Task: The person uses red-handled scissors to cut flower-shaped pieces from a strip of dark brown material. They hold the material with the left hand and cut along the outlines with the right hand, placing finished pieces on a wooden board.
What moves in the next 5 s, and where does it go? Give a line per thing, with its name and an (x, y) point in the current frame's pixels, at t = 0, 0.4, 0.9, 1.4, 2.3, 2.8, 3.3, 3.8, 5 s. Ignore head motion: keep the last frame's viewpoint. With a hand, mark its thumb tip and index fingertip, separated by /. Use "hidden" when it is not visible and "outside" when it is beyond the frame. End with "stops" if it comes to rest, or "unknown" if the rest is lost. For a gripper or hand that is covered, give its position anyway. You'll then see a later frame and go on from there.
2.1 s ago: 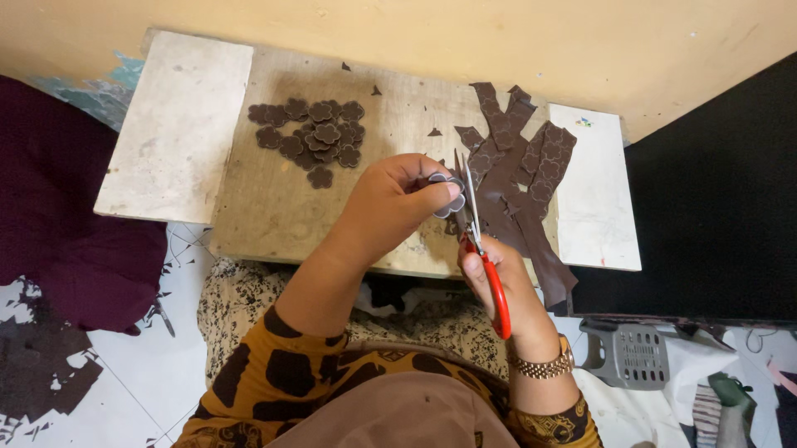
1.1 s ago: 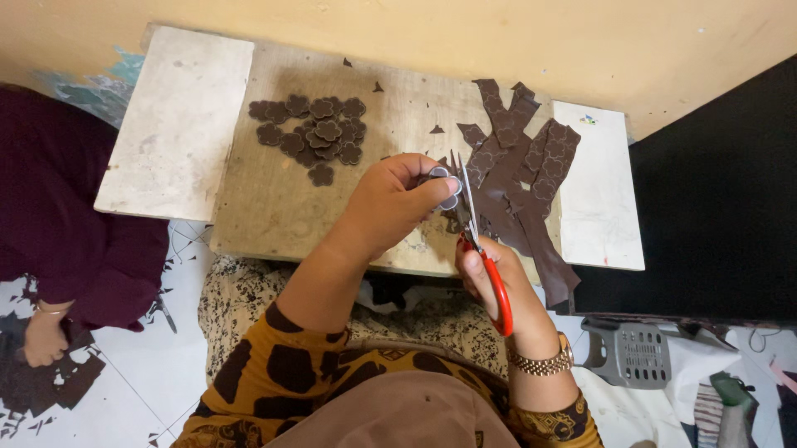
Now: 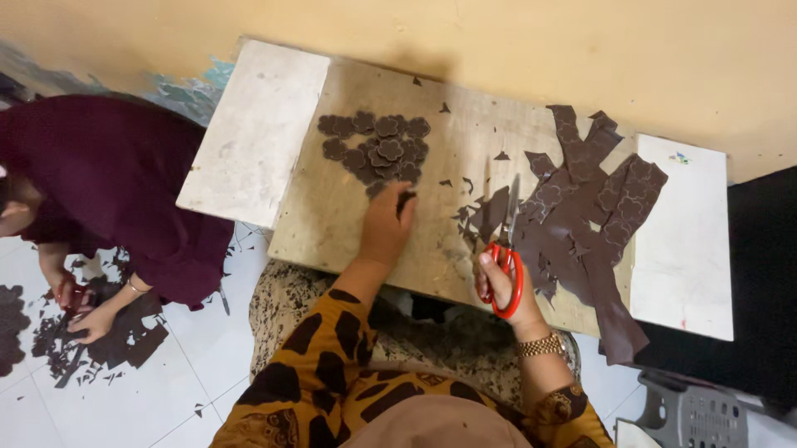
red-handled scissors: (507, 251) (512, 255) (515, 249) (521, 251) (618, 194) (589, 175) (547, 220) (548, 224) (547, 234)
brown strip with flower outlines: (491, 213) (491, 213) (491, 213) (500, 200) (528, 187) (517, 102) (494, 132) (502, 143) (508, 128)
left hand: (415, 196)/(409, 179) (408, 160)/(388, 127) (442, 188)/(420, 145) (498, 213)/(483, 191) (490, 200)/(501, 158) (534, 107)/(544, 112) (523, 145)/(532, 145) (537, 157)/(545, 160) (530, 154)/(537, 158)
right hand: (484, 255)/(484, 273) (484, 262)/(482, 278) (490, 250)/(489, 269) (495, 249)/(497, 270) (558, 194)/(570, 195) (527, 178)/(541, 194) (535, 233)/(508, 223) (546, 243)/(511, 236) (539, 239)/(526, 260)

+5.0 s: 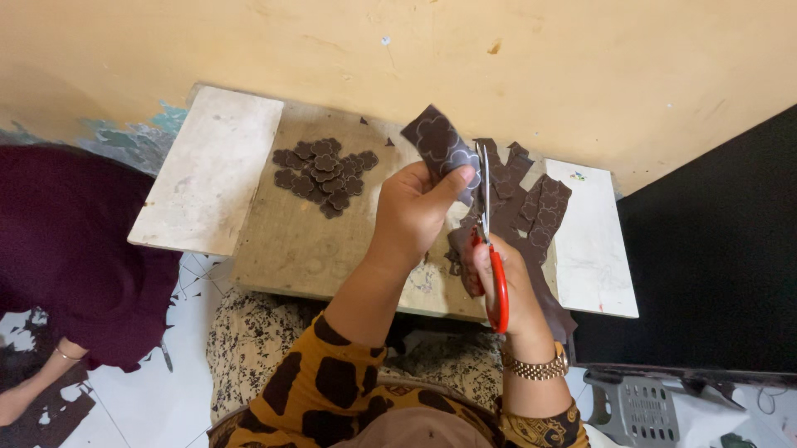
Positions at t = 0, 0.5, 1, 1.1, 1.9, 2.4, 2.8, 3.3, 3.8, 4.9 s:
brown strip with flower outlines: (445, 151) (448, 148) (456, 151) (456, 150) (463, 157) (461, 163) (461, 172) (451, 164) (449, 155) (469, 150)
left hand: (464, 172)/(470, 176) (459, 166)/(469, 181) (462, 174)/(465, 184) (461, 175)/(465, 185) (474, 187)/(477, 190) (479, 190)/(484, 188) (485, 191)/(492, 187) (468, 185)/(474, 183) (460, 177)/(469, 172) (460, 181)/(462, 159)
right hand: (481, 245)/(472, 268) (475, 248)/(467, 268) (481, 251)/(471, 274) (480, 250)/(470, 273) (494, 254)/(469, 272) (497, 254)/(463, 244) (493, 244)/(471, 264) (484, 248)/(472, 269) (474, 250)/(468, 272) (478, 255)/(457, 271)

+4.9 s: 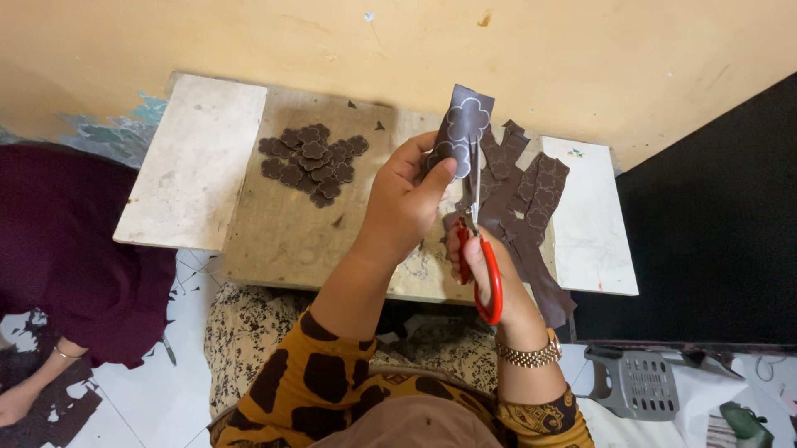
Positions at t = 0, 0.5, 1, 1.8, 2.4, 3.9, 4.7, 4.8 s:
brown strip with flower outlines: (461, 131) (472, 134) (477, 133) (485, 140) (486, 142) (478, 156) (474, 150) (474, 148)
left hand: (453, 164)/(454, 141) (463, 166)/(465, 135) (464, 168)/(463, 127) (464, 171)/(466, 128) (465, 173)/(468, 130) (462, 185)/(460, 183) (463, 176)/(457, 176) (460, 173)/(457, 172)
right hand: (474, 240)/(454, 256) (483, 235)/(457, 257) (482, 232)/(462, 258) (486, 244)/(468, 260) (487, 246)/(470, 264) (493, 246)/(467, 267) (478, 242)/(468, 261) (473, 242)/(465, 262)

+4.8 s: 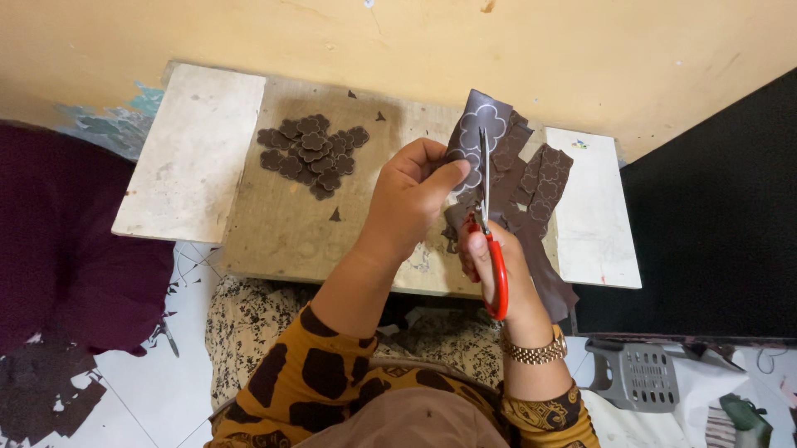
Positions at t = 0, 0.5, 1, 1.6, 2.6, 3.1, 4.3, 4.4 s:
brown strip with flower outlines: (477, 139) (476, 148) (481, 145) (486, 145) (480, 161) stops

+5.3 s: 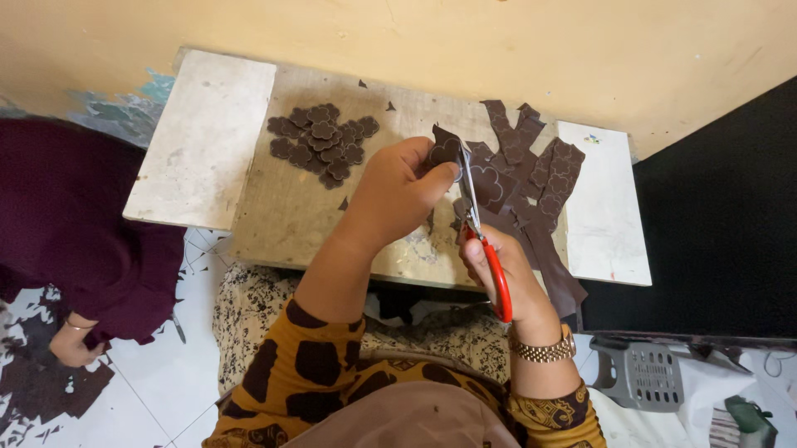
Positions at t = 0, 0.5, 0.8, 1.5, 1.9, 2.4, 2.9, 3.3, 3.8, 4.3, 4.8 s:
red-handled scissors: (479, 233) (482, 235) (484, 235) (489, 233) (491, 234) (493, 225) (492, 221) (487, 221) (489, 234) stops
brown strip with flower outlines: (463, 168) (475, 177) (474, 177) (477, 174) (489, 178) (498, 168) (491, 167) (459, 165) (459, 173) stops
left hand: (452, 170)/(443, 181) (462, 179)/(456, 190) (464, 179)/(463, 183) (470, 173)/(466, 171) (475, 178)/(477, 174) (481, 174)/(479, 170) (475, 168)/(474, 161) (468, 163)/(470, 161) (471, 175)/(472, 174) (470, 178)/(468, 175) (473, 179)/(473, 181)
right hand: (471, 244)/(472, 263) (486, 243)/(464, 265) (489, 241)/(469, 265) (489, 240)/(471, 262) (498, 241)/(464, 261) (501, 231)/(472, 256) (487, 230)/(471, 247) (480, 230)/(471, 253) (488, 243)/(464, 258) (482, 244)/(469, 255) (478, 246)/(469, 256)

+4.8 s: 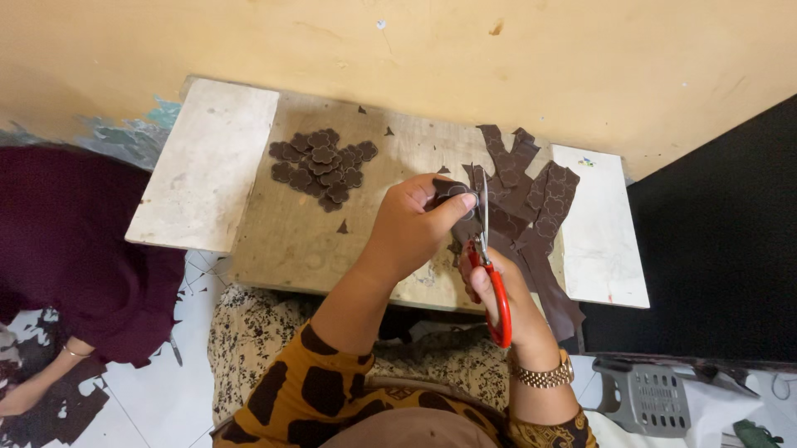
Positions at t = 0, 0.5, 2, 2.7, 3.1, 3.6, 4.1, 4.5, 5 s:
brown strip with flower outlines: (453, 197) (452, 199) (452, 185) (448, 185) (452, 180) (456, 180) (463, 183) (466, 188) (472, 194)
left hand: (469, 202)/(469, 204) (465, 203)/(463, 202) (455, 198)/(462, 196) (450, 198)/(456, 197) (450, 197)/(452, 196) (452, 191)/(454, 197) (461, 195)/(465, 198) (460, 192)/(458, 184) (474, 205)/(470, 206)

